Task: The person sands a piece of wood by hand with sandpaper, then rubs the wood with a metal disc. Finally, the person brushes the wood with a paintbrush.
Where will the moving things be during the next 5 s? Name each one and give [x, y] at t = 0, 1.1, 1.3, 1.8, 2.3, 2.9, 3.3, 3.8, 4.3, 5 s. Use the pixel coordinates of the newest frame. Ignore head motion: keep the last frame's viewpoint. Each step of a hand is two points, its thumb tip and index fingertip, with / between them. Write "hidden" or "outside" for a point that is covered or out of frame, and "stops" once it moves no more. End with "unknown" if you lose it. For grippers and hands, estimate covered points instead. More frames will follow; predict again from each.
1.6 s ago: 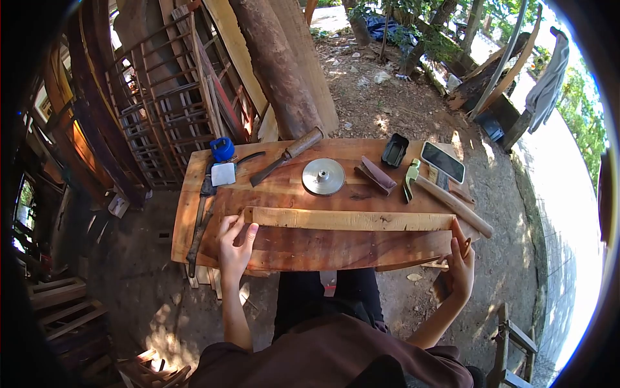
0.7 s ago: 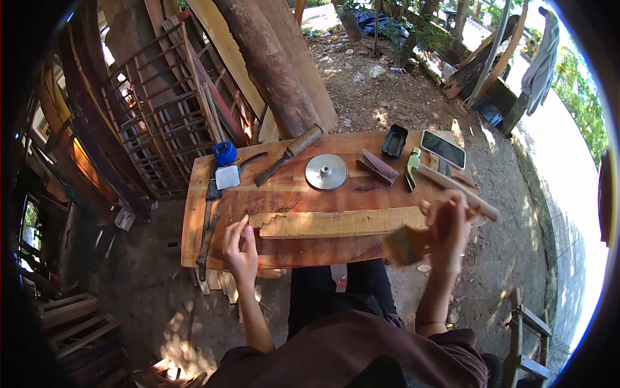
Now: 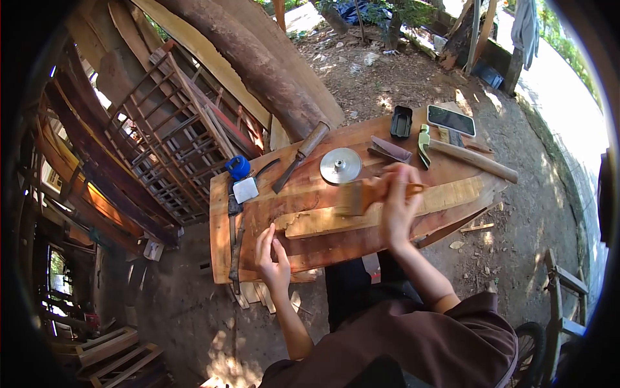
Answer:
paintbrush with orange handle: [372, 193] [377, 200] [481, 195] [338, 210] [457, 198] [351, 197] [318, 211] [514, 201] [314, 229] [517, 231]
right hand: [402, 167]/[388, 170] [412, 174]/[404, 185] [518, 190]/[509, 192] [354, 196]/[351, 212] [495, 187]/[490, 201] [382, 194]/[373, 192] [326, 209]/[330, 210] [538, 210]/[534, 210] [321, 237]/[330, 237] [543, 219]/[541, 217]

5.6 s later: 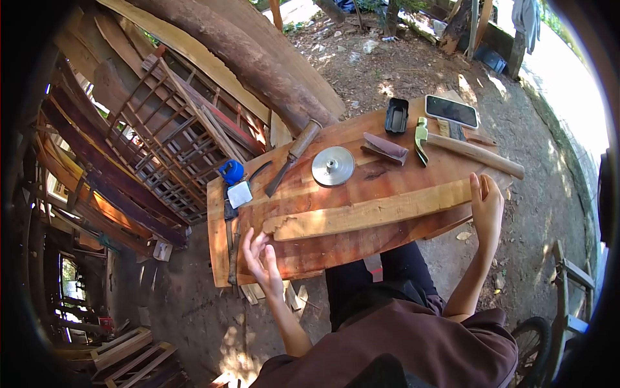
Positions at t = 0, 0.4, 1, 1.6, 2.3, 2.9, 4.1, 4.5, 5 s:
long pale wooden strip: [374, 212] [369, 207] [363, 217] [359, 222] stops
paintbrush with orange handle: [483, 194] [484, 218] [436, 205] [482, 192] [340, 221] [260, 234] [252, 232] [455, 198] [360, 163]
left hand: [268, 245]/[252, 229] [257, 251]/[245, 237] [252, 255]/[250, 248] [253, 256]/[252, 249] [254, 258]/[248, 253] [256, 258]/[251, 252] stops
right hand: [473, 176]/[482, 175] [478, 179]/[478, 175] [498, 200]/[476, 194] [519, 183]/[514, 173] [285, 236]/[284, 218] [257, 209]/[255, 205] [246, 218]/[243, 212] [502, 174]/[497, 171] [329, 135]/[331, 126]

